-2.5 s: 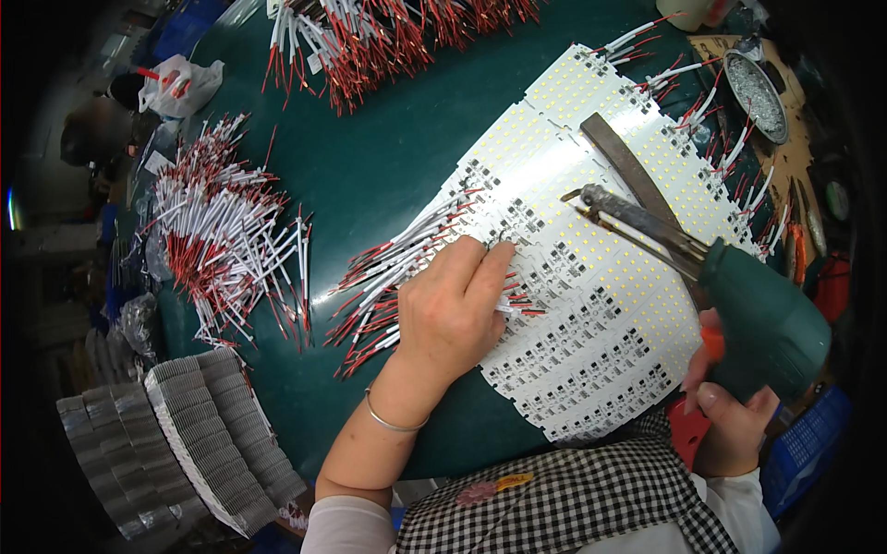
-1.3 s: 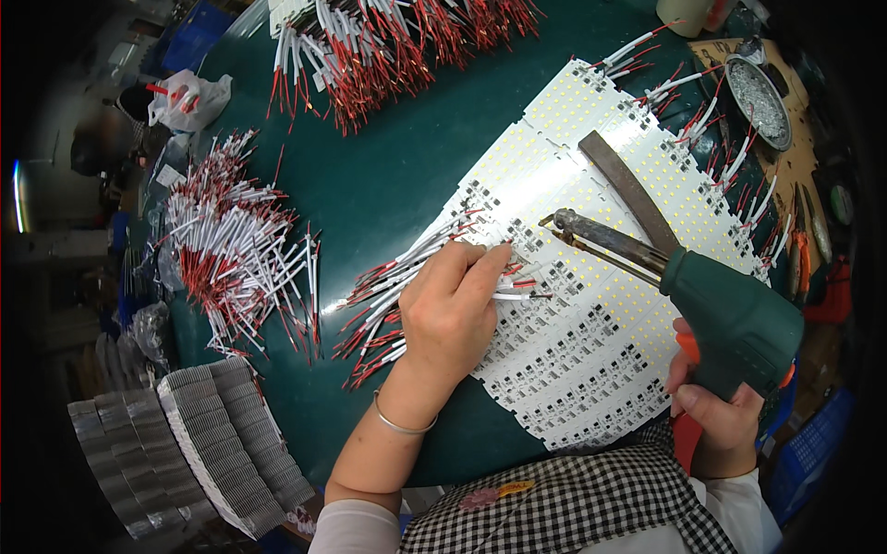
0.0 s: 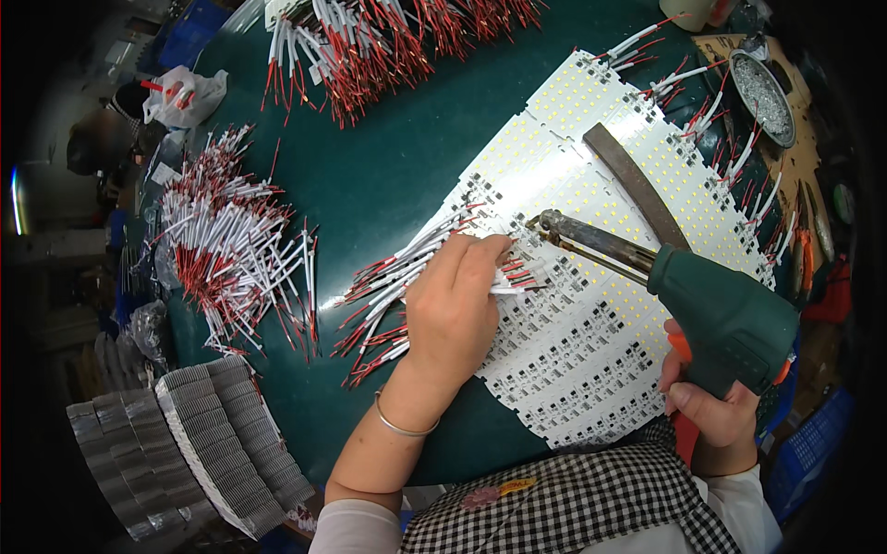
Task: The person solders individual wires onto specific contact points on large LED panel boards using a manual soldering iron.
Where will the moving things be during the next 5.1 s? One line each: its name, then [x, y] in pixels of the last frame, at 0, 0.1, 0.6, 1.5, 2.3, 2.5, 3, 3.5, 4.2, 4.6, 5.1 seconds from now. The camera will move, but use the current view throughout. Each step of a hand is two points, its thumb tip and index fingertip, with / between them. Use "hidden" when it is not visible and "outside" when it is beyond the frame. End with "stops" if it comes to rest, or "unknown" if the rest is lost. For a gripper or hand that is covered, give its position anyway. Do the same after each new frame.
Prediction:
green soldering gun: [710, 302] [703, 300] [682, 298] [730, 301] [685, 328] [678, 338] [723, 324] [687, 326] [695, 319] [689, 325] [732, 314]
left hand: [470, 272]/[497, 243] [479, 267]/[503, 238] [472, 269]/[500, 237] [482, 275]/[506, 238] [481, 275]/[508, 245] [485, 279]/[509, 247] [485, 281]/[508, 247] [485, 276]/[510, 246] stops
right hand: [671, 397]/[678, 320] [669, 396]/[672, 322] [660, 387]/[654, 315] [685, 389]/[689, 310] [656, 403]/[654, 350] [652, 403]/[648, 361] [669, 416]/[682, 339] [652, 408]/[652, 356] [648, 419]/[651, 354] [649, 399]/[650, 359] [681, 399]/[690, 321]

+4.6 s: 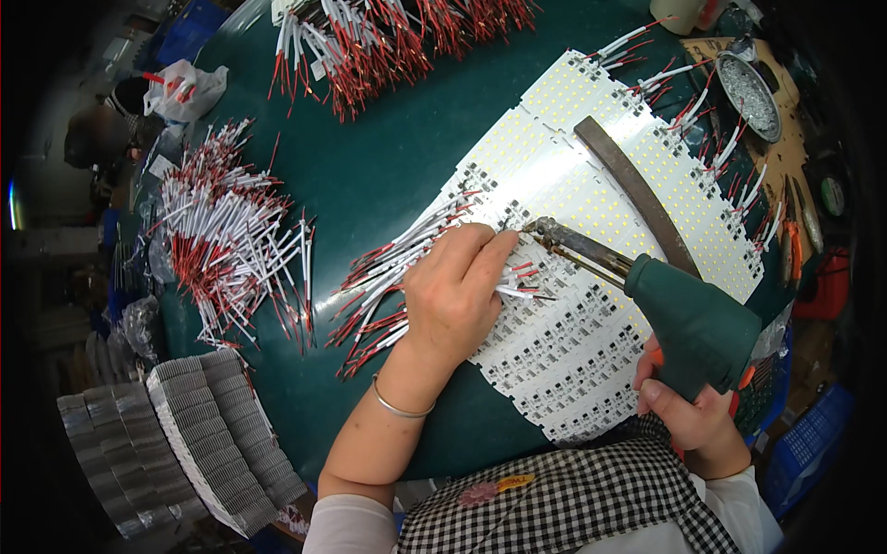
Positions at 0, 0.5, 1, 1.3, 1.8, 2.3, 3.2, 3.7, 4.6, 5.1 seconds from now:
green soldering gun: [682, 310] [724, 295] hidden hidden [856, 256] [671, 377] [643, 376] [627, 371] [654, 378] [636, 389]
small bunch of red and white wires: [474, 285] [474, 286] [474, 275] [372, 298] [416, 384] [433, 384] stops
left hand: [485, 263]/[507, 237] [485, 262]/[507, 235] [469, 267]/[501, 234] [366, 277]/[382, 250] [426, 368]/[439, 352] [437, 367]/[458, 349] [432, 369]/[454, 349] [437, 366]/[452, 347] [428, 369]/[456, 349] [432, 366]/[461, 350]
right hand: [647, 385]/[645, 345] [679, 380]/[683, 305] [822, 334]/[824, 257] [823, 209]/[816, 184] unknown

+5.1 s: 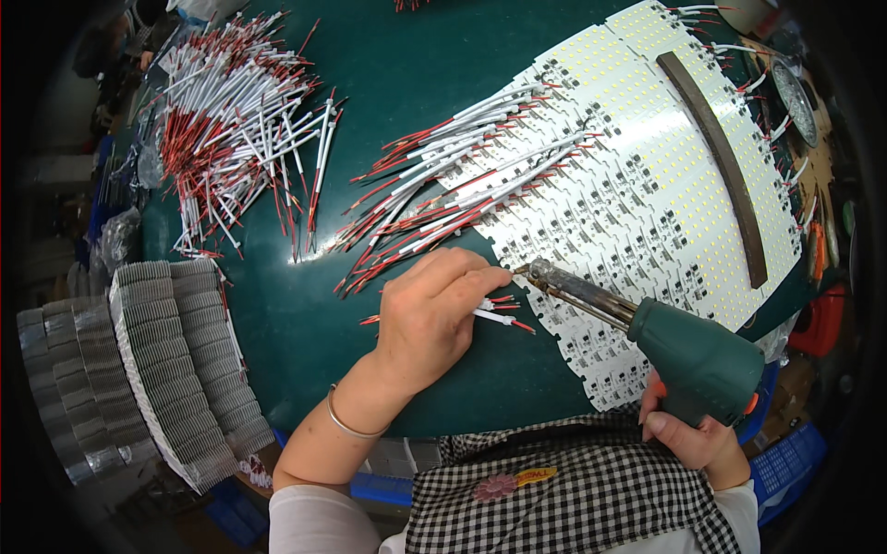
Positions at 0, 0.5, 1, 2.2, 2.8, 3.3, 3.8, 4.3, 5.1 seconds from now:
green soldering gun: [685, 348] [712, 341] [758, 319] [730, 322] [700, 326] [679, 329] [723, 330] [697, 352] [674, 359]
small bunch of red and white wires: [452, 310] [459, 310] [444, 292] [472, 300] [475, 301] [477, 302] [477, 302] [467, 293] [470, 294]
left hand: [458, 293]/[501, 273] [457, 303]/[504, 273] [457, 263]/[467, 261] [469, 284]/[508, 250] [472, 284]/[516, 252] [470, 285]/[514, 252] [470, 282]/[513, 252] [487, 271]/[515, 263] [477, 276]/[517, 265]
right hand: [646, 423]/[650, 373] [662, 423]/[673, 357] [702, 407]/[717, 323] [683, 405]/[689, 333] [662, 410]/[665, 345] [652, 397]/[652, 350] [676, 419]/[685, 337] [658, 430]/[662, 367] [645, 422]/[643, 381]

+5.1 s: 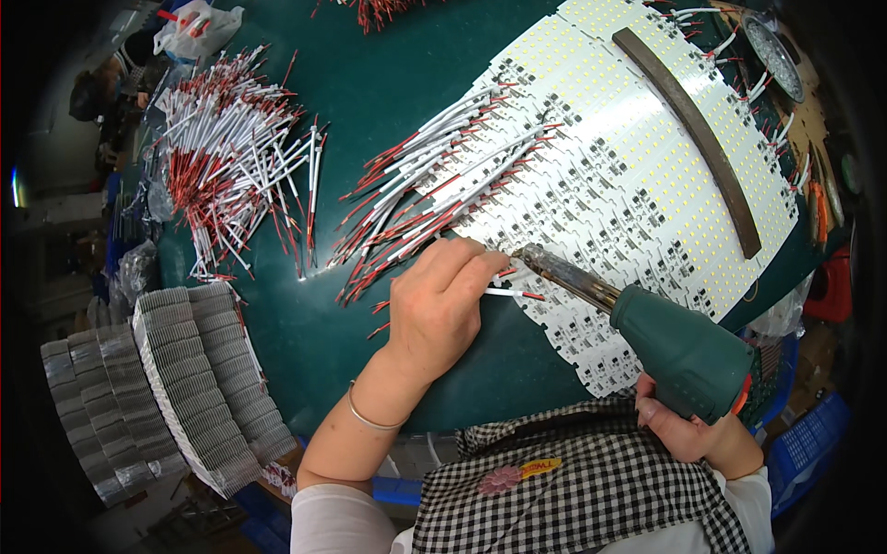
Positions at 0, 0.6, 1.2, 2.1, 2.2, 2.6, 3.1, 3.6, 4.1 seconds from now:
green soldering gun: [669, 341] [763, 303] [736, 304] [717, 303] [713, 304] [692, 306] [717, 298] [706, 311] [701, 326]
left hand: [464, 276]/[498, 261] [484, 280]/[501, 261] [478, 274]/[507, 248] [469, 269]/[501, 245] [473, 266]/[501, 246] [486, 260]/[507, 242] [478, 270]/[508, 243] [476, 269]/[507, 250] [471, 275]/[513, 254]
right hand: [645, 407]/[637, 365] [705, 397]/[710, 317] [691, 394]/[694, 319] [676, 403]/[680, 326] [676, 398]/[678, 323] [664, 389]/[654, 331] [673, 389]/[673, 320] [669, 393]/[670, 332] [667, 402]/[667, 355]

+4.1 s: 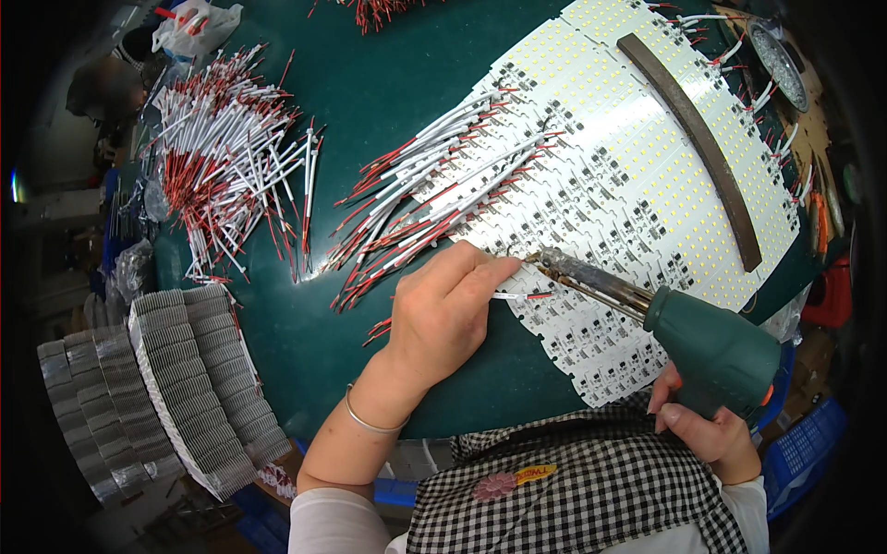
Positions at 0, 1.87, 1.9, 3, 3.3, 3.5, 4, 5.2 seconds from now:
green soldering gun: [700, 338] [737, 312] [737, 312] [700, 308] [699, 310] [735, 299] [724, 329] [706, 336]
left hand: [468, 283]/[511, 263] [482, 274]/[516, 246] [482, 275]/[516, 249] [490, 263]/[516, 243] [491, 265]/[517, 244] [491, 265]/[517, 244] [480, 265]/[516, 248] [484, 263]/[521, 250]
right hand: [663, 413]/[665, 366] [689, 404]/[698, 324] [687, 406]/[697, 325] [668, 399]/[664, 324] [666, 397]/[668, 357] [685, 387]/[691, 319] [683, 410]/[689, 334] [668, 404]/[678, 371]

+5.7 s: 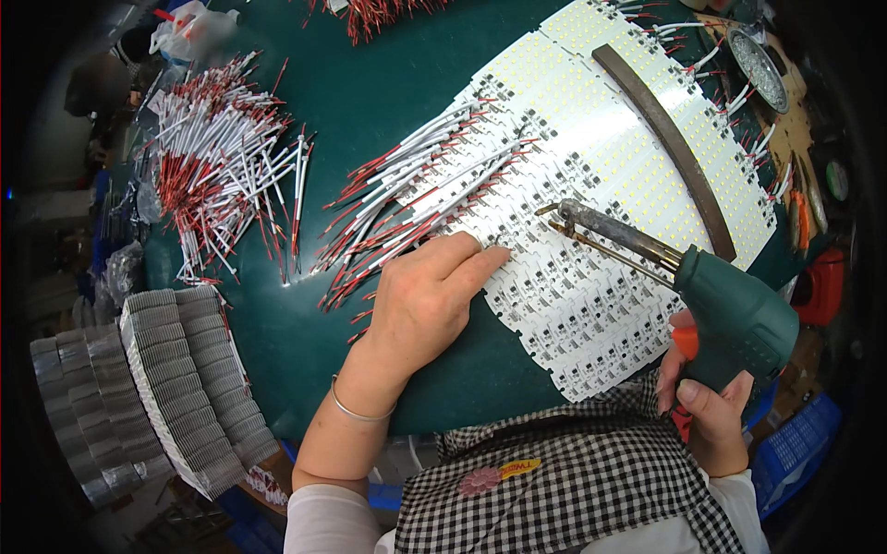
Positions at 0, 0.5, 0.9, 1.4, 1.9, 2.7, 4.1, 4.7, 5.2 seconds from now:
green soldering gun: [725, 303] [750, 283] [740, 284] [739, 282] [737, 271] hidden [718, 303] [687, 299] [718, 284]
thick bunch of red and white wires: hidden hidden [254, 178] [226, 182] [198, 234] [226, 240] [450, 293] stops
left hand: [468, 267]/[498, 252] [324, 250]/[310, 230] [290, 188]/[252, 180] [248, 180]/[224, 178] [203, 210]/[215, 220] [224, 219]/[200, 206] [472, 281]/[504, 238] stops
right hand: [679, 387]/[682, 307] [705, 365]/[708, 290] [698, 363]/[698, 289] [696, 364]/[698, 290] [697, 357]/[697, 280] unknown

